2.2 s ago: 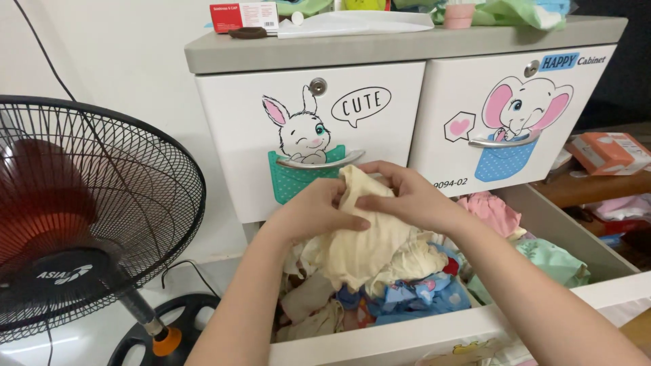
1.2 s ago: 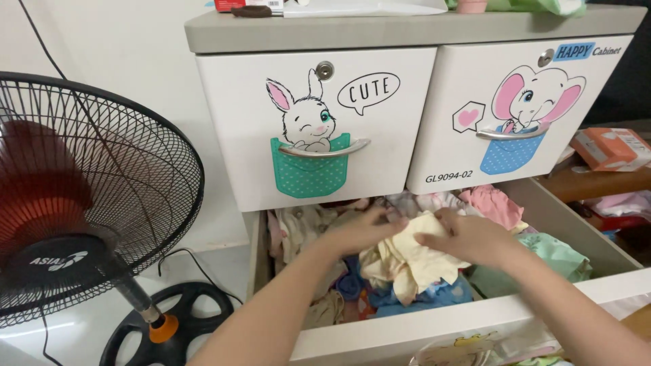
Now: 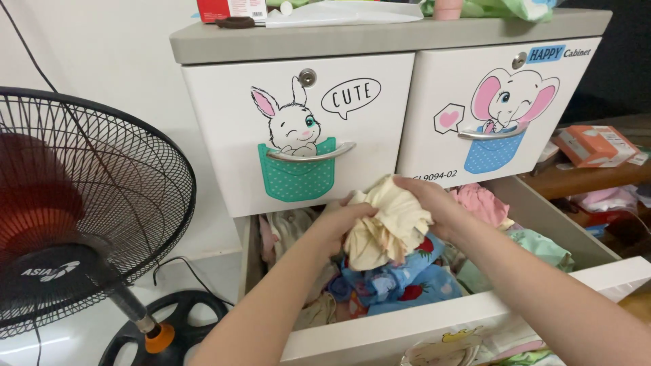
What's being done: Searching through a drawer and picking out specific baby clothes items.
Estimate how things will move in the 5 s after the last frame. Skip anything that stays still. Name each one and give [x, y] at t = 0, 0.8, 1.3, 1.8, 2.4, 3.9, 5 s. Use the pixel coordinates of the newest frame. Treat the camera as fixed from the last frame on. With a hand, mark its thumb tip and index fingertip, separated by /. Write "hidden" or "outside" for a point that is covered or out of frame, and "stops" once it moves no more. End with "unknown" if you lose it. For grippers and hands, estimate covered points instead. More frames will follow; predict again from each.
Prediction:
pale yellow baby clothes bundle: [387, 224] [371, 248] [352, 237] [341, 236] [360, 238] [343, 232] hidden
white baby garment with pink trim: hidden hidden hidden hidden hidden [295, 278] [333, 245]
blue strawberry-print baby garment: [397, 272] [397, 272] [405, 277] [401, 257] [399, 257] [369, 251] [369, 251]
left hand: [373, 207]/[372, 204] [353, 221]/[354, 223] [338, 215]/[341, 211] [327, 214]/[327, 209] [353, 254]/[355, 228] [294, 264]/[290, 260] [293, 303]/[298, 292]
right hand: [397, 178]/[385, 189] [413, 223]/[408, 240] [409, 266]/[408, 258] [391, 282]/[396, 277] [397, 278]/[402, 275] [336, 267]/[326, 261] [353, 227]/[356, 211]

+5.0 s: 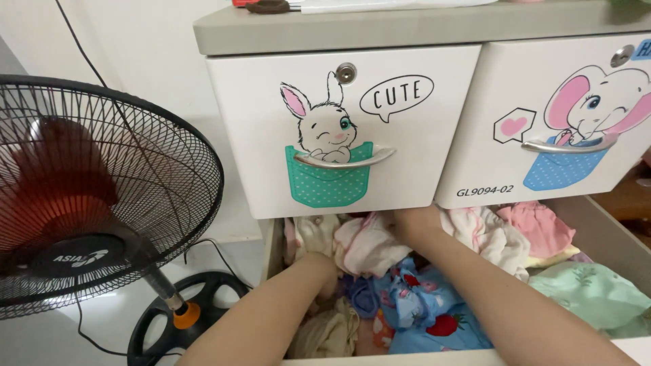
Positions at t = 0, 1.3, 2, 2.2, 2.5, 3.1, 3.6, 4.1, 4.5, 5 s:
cream baby garment with brown prints: hidden hidden [348, 283] [361, 259] [355, 262] [449, 287] [451, 252] [432, 219] [410, 168] [393, 246]
left hand: [322, 301]/[328, 288] [324, 290]/[321, 284] [357, 213]/[367, 233] [352, 234]/[355, 233] [347, 229]/[353, 231] [439, 262]/[442, 266] [437, 250]/[427, 229] [404, 179]/[408, 159] [380, 172]/[386, 173] [377, 195]/[393, 184]
right hand: [391, 226]/[396, 210] [346, 354]/[350, 350] [361, 259]/[344, 243] [371, 227]/[353, 210] [373, 237]/[358, 224] [480, 320]/[430, 270] [445, 213]/[443, 225] [430, 159]/[419, 146] [428, 128]/[415, 123] [404, 202]/[387, 168]

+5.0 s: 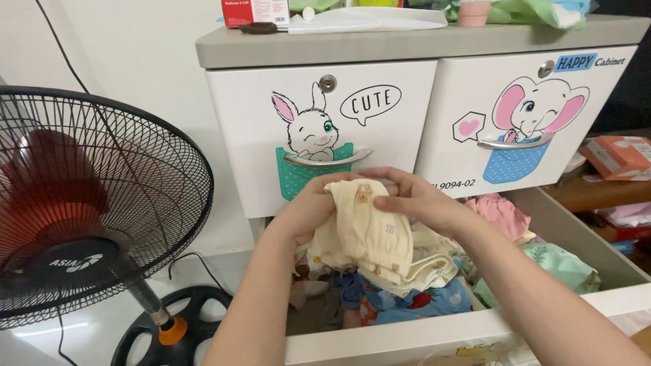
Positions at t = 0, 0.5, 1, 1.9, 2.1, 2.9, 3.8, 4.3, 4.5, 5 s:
cream baby garment with brown prints: [366, 229] [311, 265] [309, 311] [315, 310] [317, 310] [317, 310] [317, 310] [317, 310] [317, 310] hidden
cream baby garment with small animal prints: [422, 252] [422, 252] [422, 252] [415, 260] [410, 253] [391, 209] [373, 197] [349, 219] [339, 242] [305, 315]
left hand: [353, 193]/[367, 184] [304, 225]/[312, 225] [312, 283]/[310, 272] [413, 312]/[421, 250] [410, 256]/[408, 250] [357, 189]/[363, 177] [339, 183]/[339, 186] [336, 182]/[342, 175] [344, 200]/[348, 196] [337, 193]/[337, 192]
right hand: [377, 198]/[362, 170] [331, 260]/[322, 254] [333, 355]/[340, 364] [416, 247]/[402, 241] [421, 243]/[397, 232] [394, 173]/[384, 156] [408, 182]/[409, 182] [394, 198]/[363, 171] [337, 226]/[330, 212] [295, 298]/[293, 299]

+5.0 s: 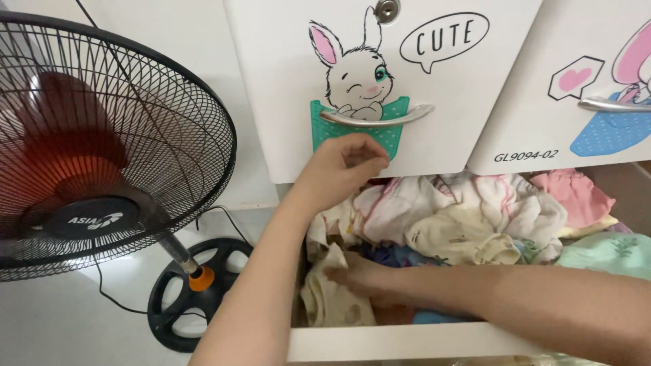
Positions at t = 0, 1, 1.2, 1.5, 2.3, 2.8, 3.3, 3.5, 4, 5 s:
cream baby garment with small animal prints: [336, 293] [350, 299] [350, 299] [350, 299] [350, 299] [350, 299] [350, 299] hidden hidden hidden
cream baby garment with green and orange prints: [460, 239] [475, 240] [465, 226] [458, 211] [460, 185] [438, 202] [366, 259] [334, 276] [354, 301] hidden
left hand: [383, 164]/[382, 162] [411, 189]/[410, 185] [429, 204]/[429, 189] [455, 232]/[453, 188] [427, 140]/[438, 141] [420, 167]/[431, 149] [367, 154]/[375, 155] [374, 155]/[384, 156] [436, 171]/[451, 163] outside
right hand: [325, 273]/[322, 273] [481, 269]/[456, 241] [469, 224]/[463, 220] [457, 185]/[442, 180] [494, 112]/[480, 97] [516, 126]/[463, 121] [354, 237]/[350, 234] [326, 271]/[315, 273] [389, 218]/[380, 214] outside

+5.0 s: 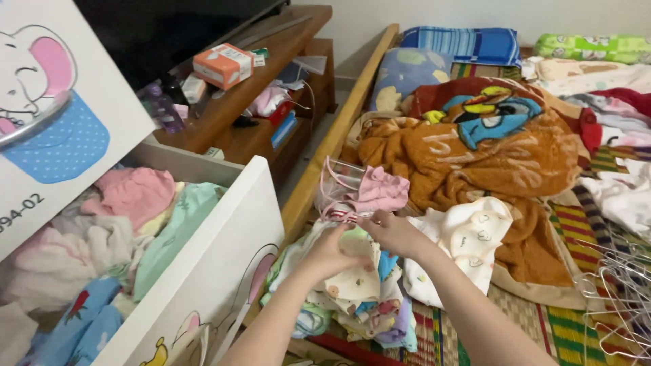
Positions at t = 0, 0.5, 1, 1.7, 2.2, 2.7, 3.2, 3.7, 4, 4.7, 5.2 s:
white baby garment with pink trim: [14, 330] [14, 330] [14, 330] [14, 330] [14, 330] [14, 330] [14, 330] [14, 330] [14, 330] [14, 330] outside
stack of folded colorful baby clothes: [364, 290] [378, 281] [382, 263] [393, 250] [370, 172] outside outside outside outside outside outside
left hand: [369, 262]/[350, 224] [372, 307]/[371, 233] [384, 285]/[380, 222] [404, 243]/[388, 207] [369, 156]/[334, 118] outside outside outside outside outside outside
right hand: [361, 217]/[367, 226] [393, 281]/[419, 280] [395, 256]/[393, 253] [411, 252]/[397, 248] [410, 168]/[389, 162] [123, 123]/[103, 132] outside outside outside outside outside

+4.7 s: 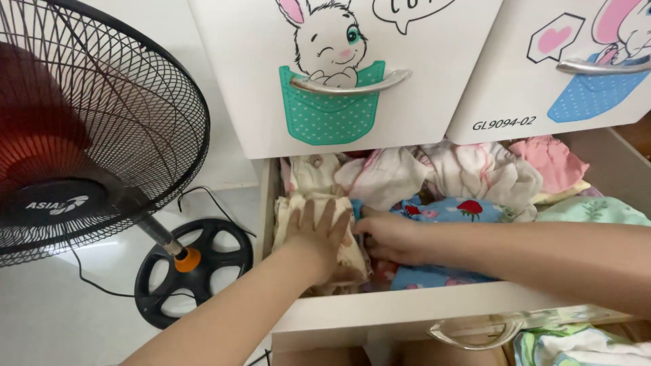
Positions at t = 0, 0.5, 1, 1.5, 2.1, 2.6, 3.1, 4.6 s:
stack of folded colorful baby clothes: [320, 246] [323, 256] [324, 260] [334, 264] [334, 267] hidden hidden hidden
blue strawberry-print baby garment: [453, 211] [453, 211] [453, 211] [439, 231] [496, 183] [327, 248] [342, 264] hidden
blue strawberry-print baby garment: [437, 277] [437, 277] [437, 277] [437, 277] [437, 277] [437, 277] [448, 267] [336, 255]
left hand: [353, 264]/[350, 204] [347, 257]/[327, 212] [344, 307]/[341, 221] [350, 300]/[347, 215] [435, 164]/[425, 161] [294, 232]/[287, 186] [341, 285]/[298, 238] [316, 249]/[314, 214]
right hand: [351, 231]/[341, 221] [387, 152]/[370, 153] [406, 184]/[388, 180] [469, 241]/[431, 213] [458, 146]/[447, 149] [338, 212]/[322, 199] [441, 259]/[426, 221] [427, 209]/[428, 206]

